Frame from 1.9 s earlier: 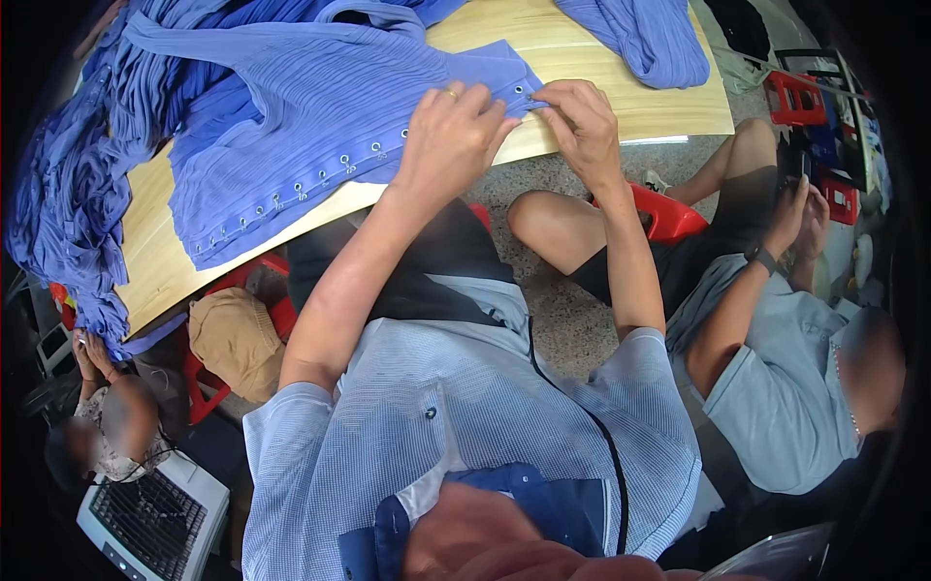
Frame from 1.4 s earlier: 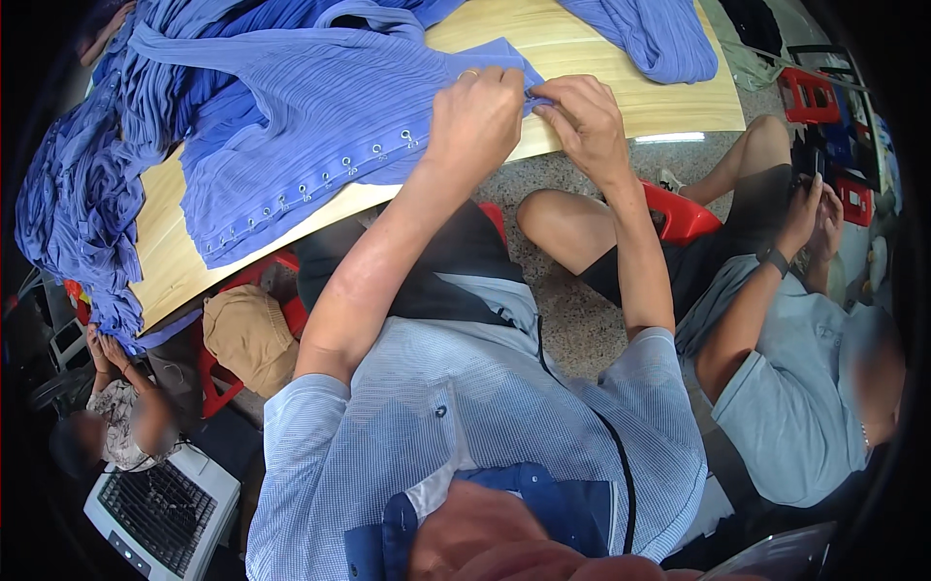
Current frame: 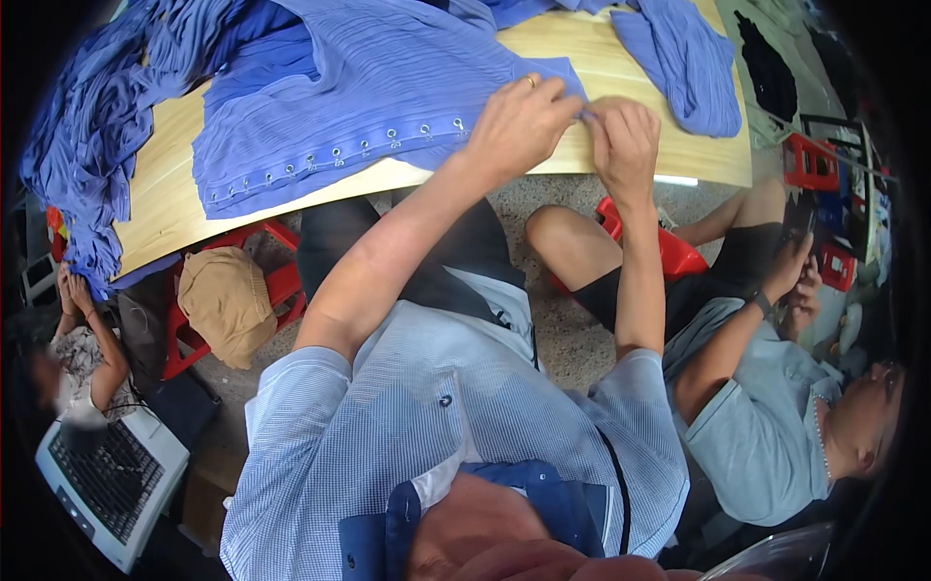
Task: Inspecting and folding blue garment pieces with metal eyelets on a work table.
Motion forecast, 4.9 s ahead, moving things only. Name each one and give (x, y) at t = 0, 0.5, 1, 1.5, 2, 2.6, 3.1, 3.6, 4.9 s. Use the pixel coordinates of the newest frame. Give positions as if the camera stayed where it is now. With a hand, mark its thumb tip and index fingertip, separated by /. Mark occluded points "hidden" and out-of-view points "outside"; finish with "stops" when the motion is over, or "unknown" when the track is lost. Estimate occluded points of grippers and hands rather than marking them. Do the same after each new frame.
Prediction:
blue ribbed top with metal eyelets: (371, 109) (371, 105) (373, 90) (359, 106) (354, 111) (327, 113) (231, 178) (237, 138) hidden
left hand: (571, 119)/(577, 106) (568, 118)/(572, 107) (550, 133)/(544, 101) (232, 156)/(218, 179) (188, 161)/(193, 171) (145, 189)/(163, 188) (90, 261)/(102, 239) (77, 234)/(92, 224) unknown
right hand: (591, 120)/(594, 110) (592, 97)/(588, 99) (606, 85)/(602, 85) (564, 81)/(591, 72) (587, 57)/(587, 64) (636, 44)/(634, 49) (734, 58)/(731, 62) (754, 20)/(756, 28) unknown

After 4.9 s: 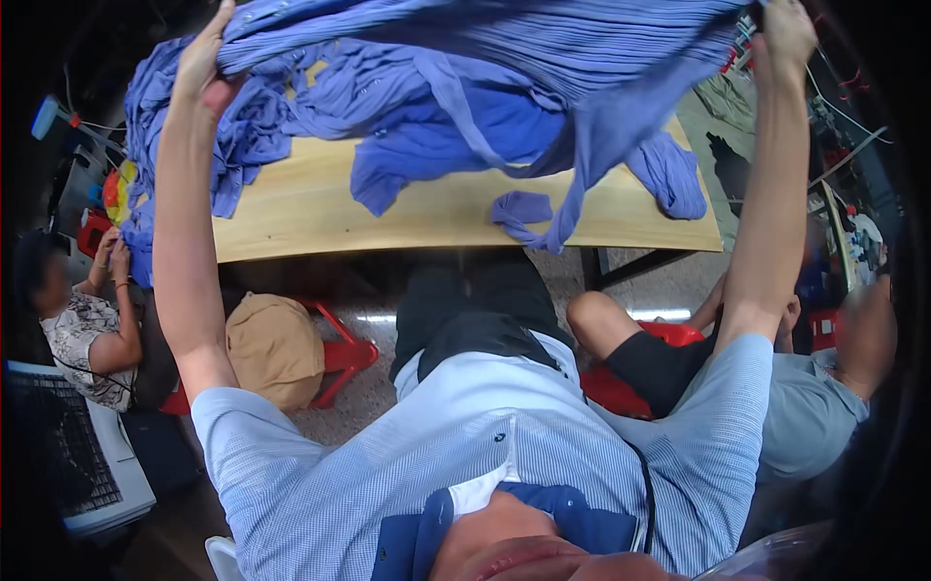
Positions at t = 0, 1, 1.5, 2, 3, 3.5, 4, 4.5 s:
blue ribbed top with metal eyelets: (524, 36) (509, 103) (549, 72) (622, 58) (482, 208) (474, 212) (477, 215) (501, 222)
left hand: (222, 10)/(237, 12) (232, 103)/(250, 105) (164, 35)/(169, 39) (228, 30)/(232, 34) (312, 197)/(299, 207) (411, 218)/(401, 204) (377, 213)/(359, 186) (545, 224)/(553, 194)
right hand: outside (735, 83)/(740, 84) unknown

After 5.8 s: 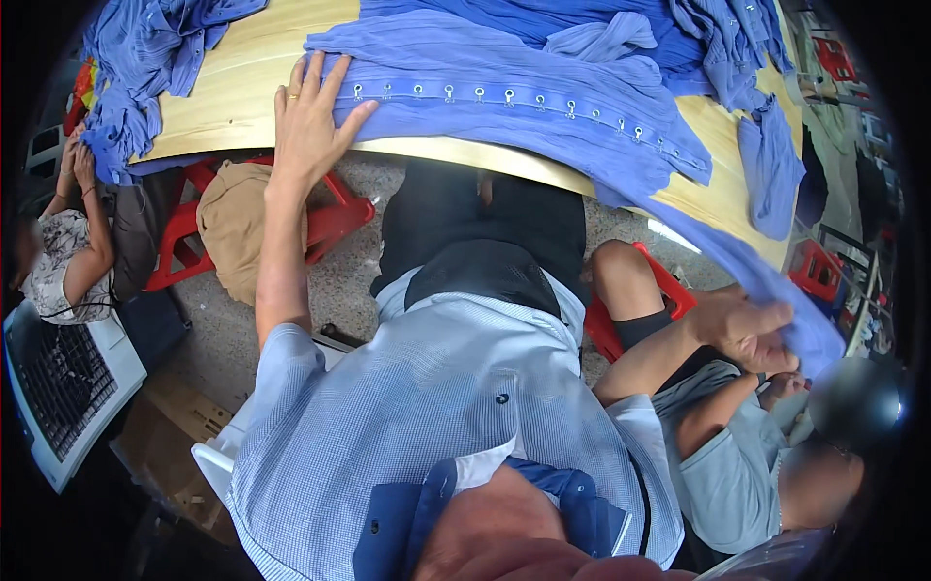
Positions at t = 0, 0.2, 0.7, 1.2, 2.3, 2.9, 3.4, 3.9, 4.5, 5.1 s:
blue ribbed top with metal eyelets: (516, 105) (494, 94) (505, 94) (549, 110) (568, 113) (546, 116) (545, 115) (535, 104) (528, 115) (538, 123)
left hand: (367, 101)/(343, 59) (359, 87)/(342, 53) (355, 72)/(357, 61) (496, 120)/(493, 61) outside unknown
right hand: (788, 307)/(787, 326) (633, 183)/(640, 185) (646, 138)/(639, 125) (616, 157)/(630, 129) (585, 155)/(602, 124) (598, 145)/(634, 112) (629, 98)/(638, 73) (702, 112)/(703, 101) (713, 138)/(718, 128) (685, 153)/(691, 136)

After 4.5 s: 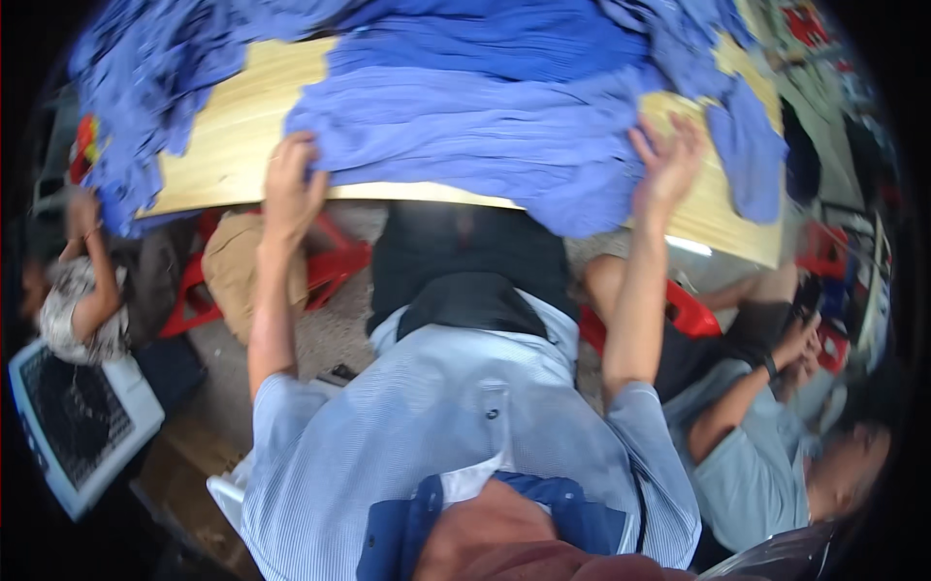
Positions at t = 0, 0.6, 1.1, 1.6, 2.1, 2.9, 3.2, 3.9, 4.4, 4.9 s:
blue ribbed top with metal eyelets: (487, 142) (500, 149) (475, 144) (484, 144) (543, 147) (590, 147) (564, 140) (604, 162) (709, 208) (763, 169)
left hand: (317, 169)/(312, 156) (328, 155)/(315, 135) (357, 120)/(303, 114) (316, 124)/(303, 119) (354, 80)/(337, 67) (574, 178)/(554, 97) (514, 164)/(495, 98) (579, 160)/(559, 126) (715, 188)/(710, 161) (746, 165)/(728, 121)
right hand: (678, 130)/(684, 119) (650, 151)/(652, 133) (556, 146)/(581, 103) (427, 150)/(449, 91) (474, 109)/(466, 60) (647, 145)/(669, 120) (554, 146)/(585, 101) (587, 181)/(614, 184) (712, 191)/(732, 179) (766, 163)/(777, 146)

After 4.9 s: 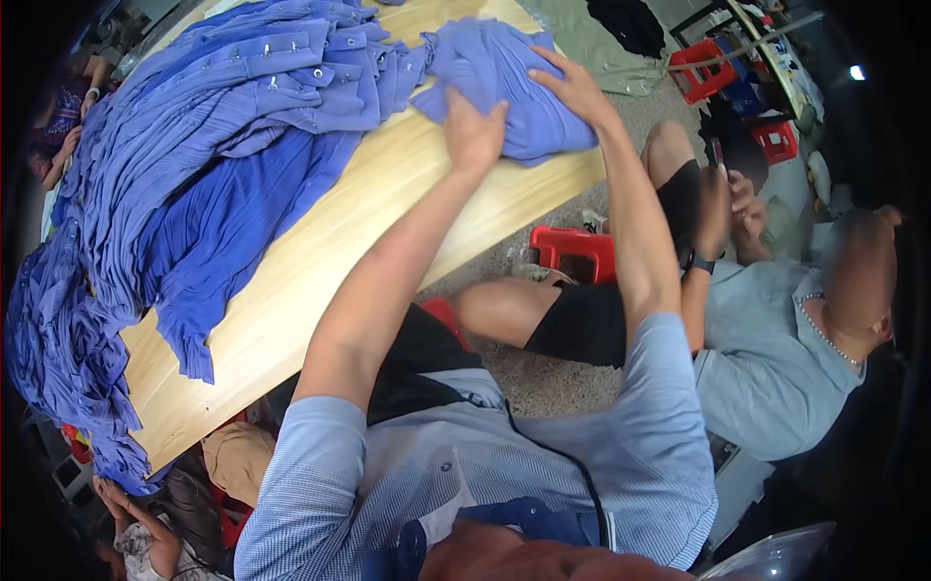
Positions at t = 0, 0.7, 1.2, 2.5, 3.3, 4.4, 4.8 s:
blue ribbed top with metal eyelets: (509, 90) (485, 90) (472, 95) stops
blue ribbed top with metal eyelets: (240, 225) (240, 225) (240, 225) (268, 272) (262, 252) (253, 323) (262, 343)
pile of unfolded blue tops: (196, 109) (196, 109) (196, 109) hidden (233, 87) (238, 154) (179, 253)
left hand: (498, 100)/(450, 78) (375, 221)/(343, 171) (230, 313)/(198, 294) (247, 408)/(233, 397) (157, 147)/(136, 113) (143, 94)/(129, 83) (193, 212)/(173, 176)
right hand: (519, 73)/(521, 43) (453, 86)/(468, 46) (282, 67)/(283, 22) (360, 307)/(337, 291) (319, 199)/(327, 187) (405, 496)/(402, 493) (364, 352)/(363, 341)

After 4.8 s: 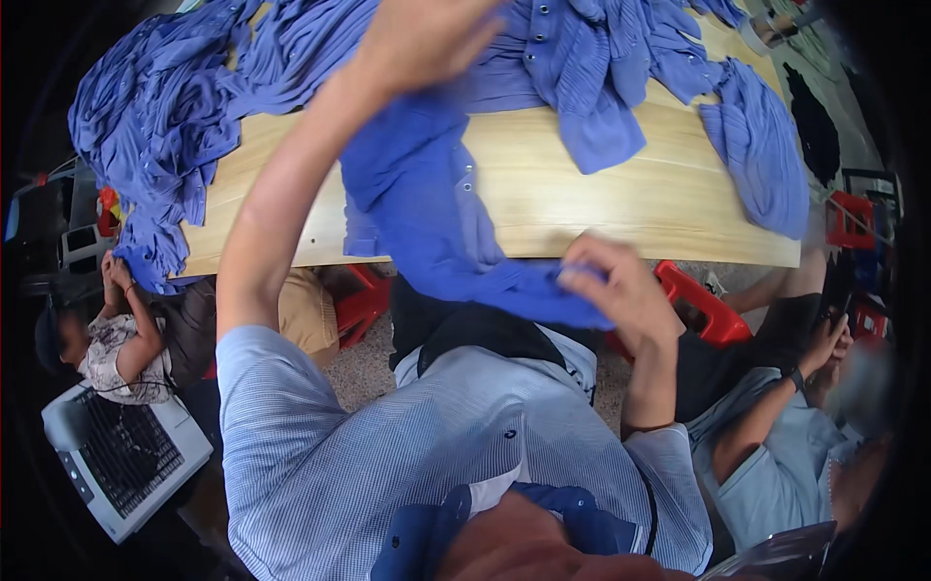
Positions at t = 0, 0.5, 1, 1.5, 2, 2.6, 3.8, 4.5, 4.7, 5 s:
blue ribbed top with metal eyelets: (429, 203) (430, 199) (530, 169) (535, 172) (503, 169) (531, 176) (503, 151) (506, 148) (502, 149) (491, 146)
left hand: (498, 37)/outside (432, 131)/(432, 124) (502, 86)/(492, 26) (348, 132)/(348, 111) (391, 184)/(374, 171) (376, 199)/(365, 180) (367, 222)/(361, 216) (326, 205)/(332, 209) (353, 219)/(341, 220) (371, 213)/(350, 205)
right hand: (567, 279)/(570, 269) (446, 170)/(476, 165) (686, 102)/(683, 85) (785, 128)/(782, 118) (669, 167)/(669, 160) (679, 118)/(681, 96) (700, 151)/(709, 157) (727, 127)/(713, 124) (691, 152)/(703, 156) (646, 149)/(650, 136)

